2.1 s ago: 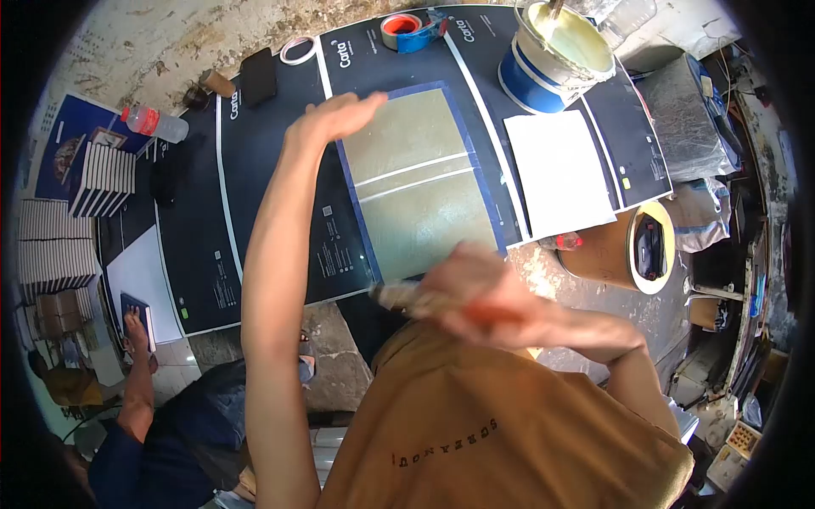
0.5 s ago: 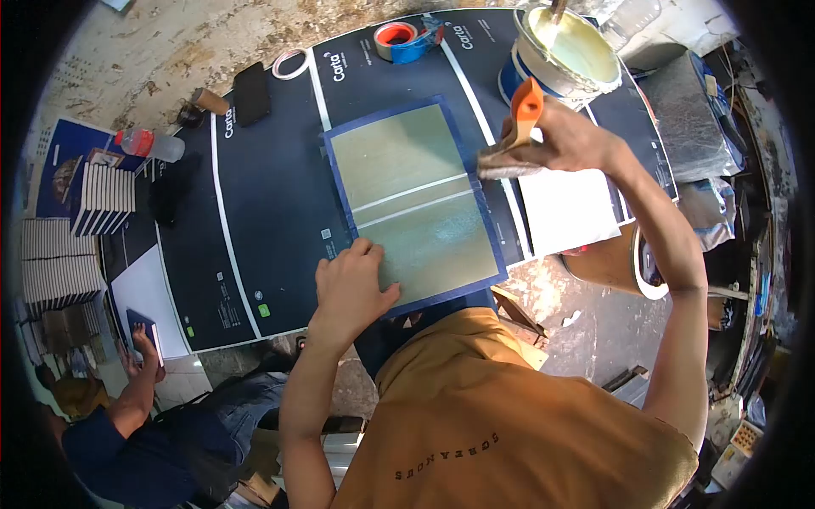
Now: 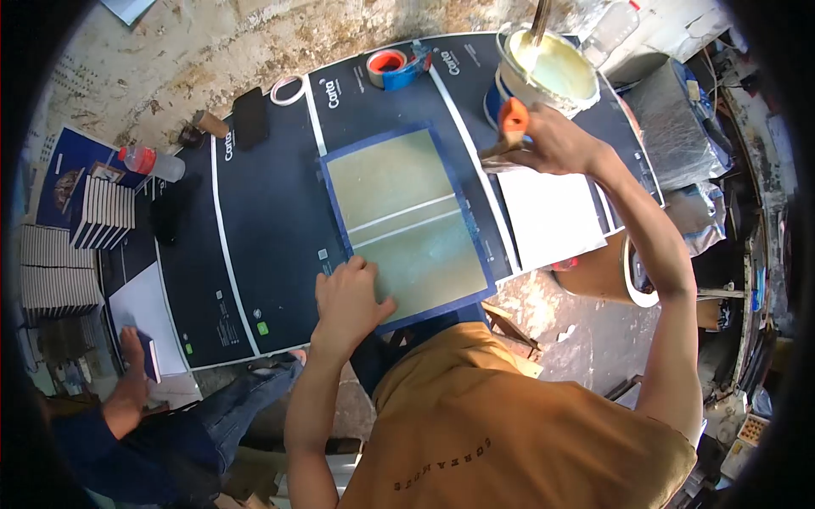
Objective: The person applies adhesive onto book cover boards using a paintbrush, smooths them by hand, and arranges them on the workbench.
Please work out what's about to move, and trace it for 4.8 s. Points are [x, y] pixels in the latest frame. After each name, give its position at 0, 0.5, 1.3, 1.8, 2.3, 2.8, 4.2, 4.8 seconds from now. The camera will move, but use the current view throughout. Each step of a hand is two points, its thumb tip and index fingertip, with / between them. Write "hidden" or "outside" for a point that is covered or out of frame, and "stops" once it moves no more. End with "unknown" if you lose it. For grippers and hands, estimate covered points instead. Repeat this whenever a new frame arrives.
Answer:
paintbrush with orange handle: [508, 143] [440, 74] [320, 141] [406, 81] [397, 123] [449, 166] [612, 254] [600, 216]
left hand: [385, 303]/[372, 277] [386, 307]/[372, 288] [389, 305]/[372, 275] [394, 301]/[378, 274] [394, 297]/[380, 268] [387, 300]/[376, 273] [369, 264]/[364, 238] [334, 235]/[324, 229]
right hand: [511, 164]/[510, 148] [422, 88]/[425, 81] [313, 155]/[323, 145] [399, 89]/[403, 83] [386, 137]/[397, 142] [436, 169]/[453, 178] [612, 246]/[612, 243] [608, 205]/[599, 194]

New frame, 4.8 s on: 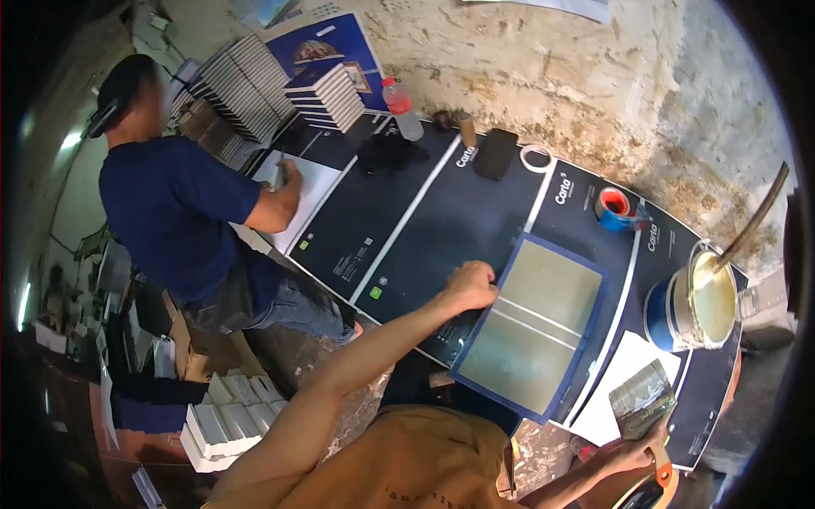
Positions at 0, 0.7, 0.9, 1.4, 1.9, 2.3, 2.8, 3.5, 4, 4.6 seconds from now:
paintbrush with orange handle: [652, 430] [654, 426] [652, 426] [651, 424] [649, 429] [650, 433] [641, 428] [658, 402] [659, 365] [661, 363]
blue-edged book cover board: [535, 324] [536, 324] [537, 322] [536, 321] [476, 288] [367, 238] stops
left hand: [493, 290]/[489, 279] [504, 288]/[496, 276] [504, 286]/[498, 279] [504, 285]/[499, 286] [441, 256]/[438, 263] [354, 202]/[345, 190] [507, 310]/[507, 232] [492, 343]/[500, 307] [425, 326]/[423, 307] [465, 390]/[469, 358]
right hand: [663, 426]/[665, 415] [666, 425]/[669, 411] [662, 422]/[662, 412] [660, 419]/[664, 405] [660, 428]/[663, 414] [658, 426]/[662, 415] [649, 421]/[651, 418] [650, 400]/[657, 396] [655, 369]/[658, 367] [555, 427]/[570, 421]

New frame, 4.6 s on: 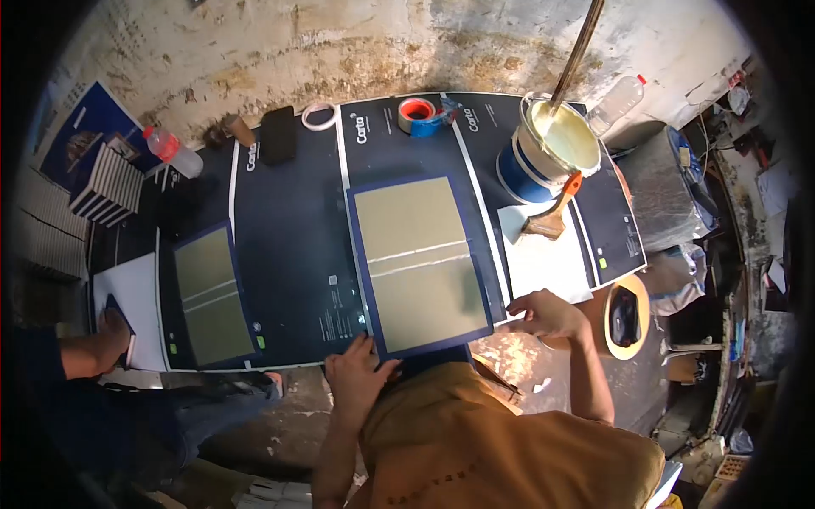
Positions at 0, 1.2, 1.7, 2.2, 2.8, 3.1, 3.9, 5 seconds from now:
glass of dark coffee: [214, 135] [214, 135] [214, 135] [213, 138] [209, 136] [195, 137] [216, 269] [370, 425]
left hand: [402, 364]/[380, 337] [403, 325]/[384, 303] [215, 176]/[214, 179] [225, 135]/[200, 142] [221, 130]/[205, 139] [209, 133]/[189, 143] [267, 318]/[188, 237] [396, 477]/[338, 351]
right hand: [505, 330]/[512, 315] [366, 233]/[377, 193] [363, 240]/[363, 203] [362, 241]/[355, 209] [361, 238]/[354, 209] [361, 237]/[356, 209] [365, 242]/[361, 214] [358, 249]/[358, 213]

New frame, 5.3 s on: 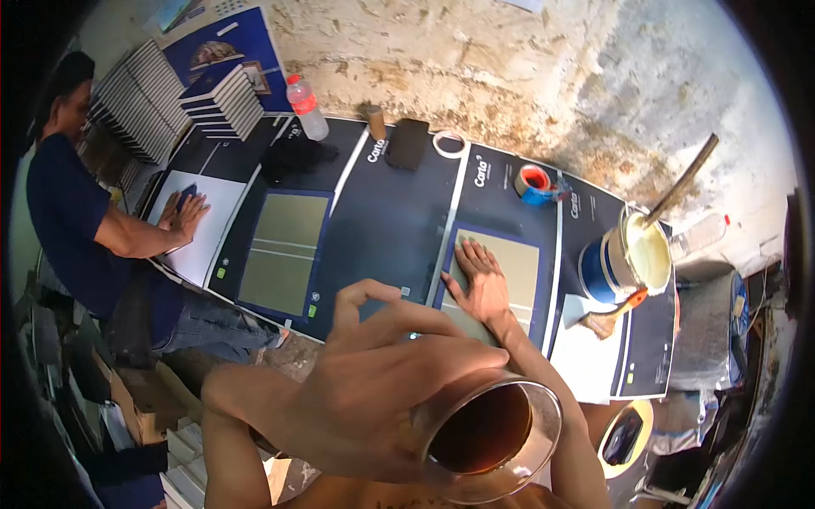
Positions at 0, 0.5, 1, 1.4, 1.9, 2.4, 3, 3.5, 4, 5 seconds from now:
glass of dark coffee: [486, 433] [517, 454] [546, 457] [520, 435] [439, 356] [358, 134] [343, 112] stops
left hand: [475, 441]/[483, 369] [488, 417]/[494, 392] [527, 457]/[509, 417] [512, 473]/[495, 441] [456, 360]/[449, 307] [383, 160]/[357, 127] [354, 119]/[337, 110] [360, 113]/[343, 107] [360, 112]/[341, 110] [351, 139]/[326, 135]

